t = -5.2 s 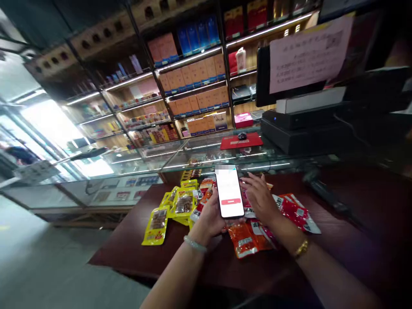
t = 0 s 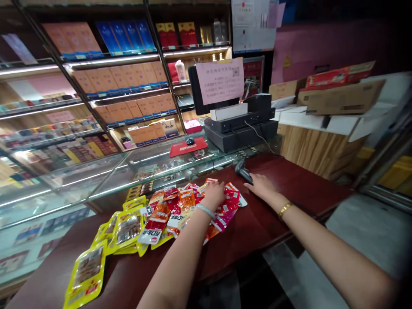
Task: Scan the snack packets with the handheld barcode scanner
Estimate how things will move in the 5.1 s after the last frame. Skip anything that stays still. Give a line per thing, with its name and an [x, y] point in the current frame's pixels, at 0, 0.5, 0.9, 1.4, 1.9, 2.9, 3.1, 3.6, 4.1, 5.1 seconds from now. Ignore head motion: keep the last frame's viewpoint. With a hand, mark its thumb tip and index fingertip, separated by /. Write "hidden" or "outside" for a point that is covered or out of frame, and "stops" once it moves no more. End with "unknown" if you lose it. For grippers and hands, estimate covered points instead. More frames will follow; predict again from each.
handheld barcode scanner: [243, 171] [250, 161] [280, 179] [273, 178] [266, 179] [261, 186] [264, 185] [262, 185] [259, 188] [252, 192]
red snack packet: [236, 196] [236, 196] [240, 187] [246, 182] [258, 175] stops
orange snack packet: hidden hidden hidden [212, 197] [227, 189] [234, 177] [244, 177] [242, 174] stops
red snack packet: hidden hidden hidden hidden [236, 199] [236, 199] [236, 199] [234, 186] [230, 180] [243, 184]
left hand: [227, 197]/[223, 186] [226, 192]/[218, 185] [234, 186]/[232, 182] [240, 189]/[238, 181] [225, 193]/[219, 191] [229, 177]/[229, 176] [240, 186]/[235, 176] [233, 188]/[229, 186] [225, 180]/[224, 179] [219, 190]/[216, 190]
right hand: [245, 184]/[249, 176] [248, 177]/[250, 174] [273, 204]/[266, 203] [270, 201]/[264, 201] [268, 201]/[262, 202] [266, 211]/[262, 212] [267, 210]/[262, 210] [267, 210]/[264, 211] [267, 213]/[259, 211] [261, 215]/[256, 212]

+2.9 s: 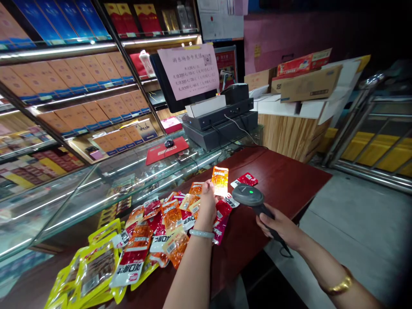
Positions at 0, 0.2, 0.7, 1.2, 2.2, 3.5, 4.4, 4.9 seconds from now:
handheld barcode scanner: [254, 201] [257, 198] [255, 199] [252, 205] [244, 211] [246, 208] [245, 208] [241, 210]
orange snack packet: [220, 181] [232, 181] [229, 178] [229, 178] [229, 178] [229, 178] hidden hidden
red snack packet: [227, 203] [227, 203] [223, 189] [217, 184] [232, 186] [232, 186] hidden hidden
orange snack packet: hidden hidden hidden hidden [207, 215] [240, 179] stops
magenta snack packet: [220, 226] [220, 226] [220, 226] [220, 226] [220, 226] [218, 218] [225, 186] [235, 195]
left hand: [216, 181]/[216, 178] [228, 188]/[222, 177] [222, 190]/[217, 189] [212, 184]/[211, 182] [207, 195]/[204, 196] [218, 201]/[216, 202] [227, 194]/[219, 179] [199, 197]/[190, 194]

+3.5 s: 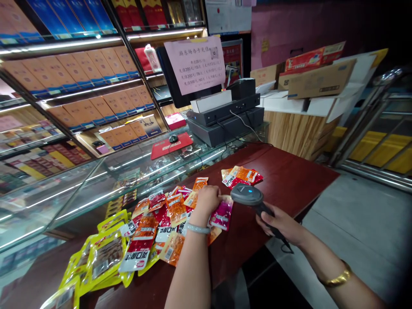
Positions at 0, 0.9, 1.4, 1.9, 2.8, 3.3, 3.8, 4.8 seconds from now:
handheld barcode scanner: [253, 200] [252, 200] [253, 200] [237, 196] [239, 198] stops
magenta snack packet: [222, 212] [231, 179] [250, 193] stops
orange snack packet: [200, 184] [200, 184] [201, 187] [204, 179] [239, 176] [239, 176] hidden hidden
orange snack packet: hidden hidden [206, 204] [206, 204] [225, 215] [231, 207] stops
orange snack packet: hidden hidden hidden hidden hidden [213, 191] [223, 188] [242, 182]
left hand: [222, 196]/[219, 197] [231, 189]/[222, 175] [203, 192]/[194, 189] [197, 182]/[195, 183] [222, 195]/[220, 185] [209, 184]/[208, 187] unknown
right hand: [262, 214]/[253, 212] [261, 213]/[252, 210] [260, 214]/[254, 213] [242, 208]/[240, 208] [244, 210]/[238, 210] [245, 211]/[241, 212] [244, 214]/[237, 213] [245, 212]/[241, 214]

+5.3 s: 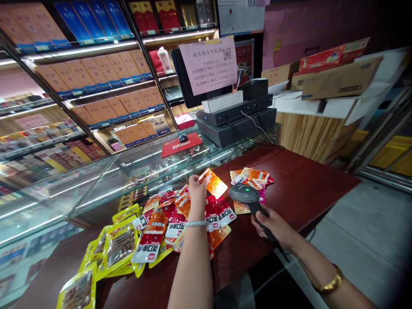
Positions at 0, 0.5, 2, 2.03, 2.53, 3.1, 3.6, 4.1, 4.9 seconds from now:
handheld barcode scanner: [250, 198] [251, 198] [249, 200] [249, 200] [250, 199] [249, 199] [250, 199] [250, 200] [248, 208]
orange snack packet: [213, 183] [228, 183] stops
red snack packet: [225, 212] [223, 212] [212, 177] [212, 177] [238, 178] [237, 170] stops
red snack packet: hidden hidden [219, 209] [219, 209] [219, 209] [223, 197] [225, 191] [244, 179] [244, 179]
left hand: [207, 177]/[200, 179] [223, 201]/[216, 194] [208, 175]/[207, 174] [209, 176]/[207, 174] [226, 188]/[223, 179] [217, 187]/[215, 186] [218, 180]/[221, 185] [218, 177]/[216, 171] [218, 216]/[207, 209]
right hand: [256, 212]/[253, 216] [256, 212]/[252, 213] [256, 214]/[250, 215] [256, 214]/[251, 215] [257, 212]/[251, 214] [258, 214]/[252, 215] [259, 213]/[253, 215] [260, 213]/[253, 214] [255, 221]/[249, 221]

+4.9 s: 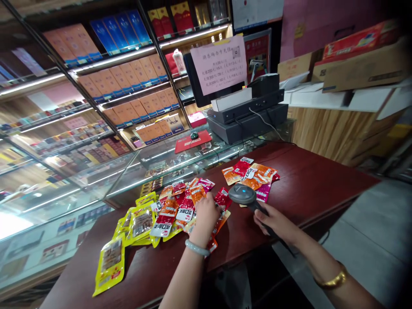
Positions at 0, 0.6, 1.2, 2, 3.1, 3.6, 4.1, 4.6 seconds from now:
handheld barcode scanner: [248, 199] [252, 199] [250, 200] [252, 199] [241, 200] stops
red snack packet: [221, 200] [220, 194] [243, 177] [243, 177] [243, 177] [243, 177] [243, 177] hidden
orange snack packet: [222, 220] [222, 220] [219, 216] [228, 181] [228, 181] hidden hidden hidden
orange snack packet: [198, 194] [198, 194] [198, 194] [198, 194] [208, 189] [232, 180] [232, 180] hidden
magenta snack packet: [206, 185] [206, 185] [206, 185] hidden hidden [205, 183] [208, 182] [220, 176]
left hand: [222, 206]/[212, 199] [218, 196]/[215, 190] [218, 222]/[210, 213] [225, 186]/[219, 177] [208, 182]/[200, 180] [207, 186]/[197, 183] [204, 181]/[204, 182] [216, 170]/[218, 171]
right hand: [253, 210]/[249, 211] [260, 210]/[253, 212] [260, 210]/[252, 211] [260, 210]/[254, 213] [248, 209]/[240, 208] [251, 207]/[245, 208] [249, 208]/[241, 208] [248, 205]/[241, 208]

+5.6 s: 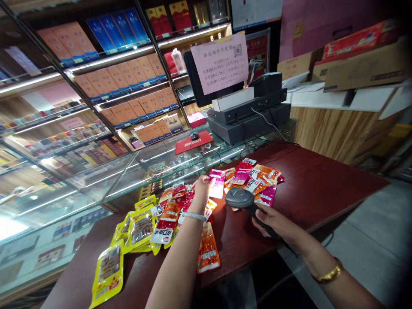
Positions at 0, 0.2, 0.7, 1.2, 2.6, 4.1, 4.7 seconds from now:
handheld barcode scanner: [245, 203] [247, 201] [248, 201] [248, 200] [251, 200] [251, 200] [254, 198]
magenta snack packet: [216, 184] [224, 176] [244, 176] stops
orange snack packet: hidden hidden [205, 189] [216, 183] [259, 182] stops
orange snack packet: hidden hidden [211, 205] [211, 205] [211, 205] [213, 189] [228, 181]
left hand: [215, 178]/[211, 180] [219, 169]/[218, 171] [203, 191]/[203, 180] [212, 185]/[208, 179] [202, 199]/[201, 193] [213, 185]/[209, 180] [232, 185]/[214, 169]
right hand: [255, 211]/[246, 212] [256, 209]/[248, 212] [257, 209]/[247, 209] [259, 207]/[252, 213] [261, 208]/[255, 216] [262, 209]/[254, 215] [265, 205]/[255, 211]

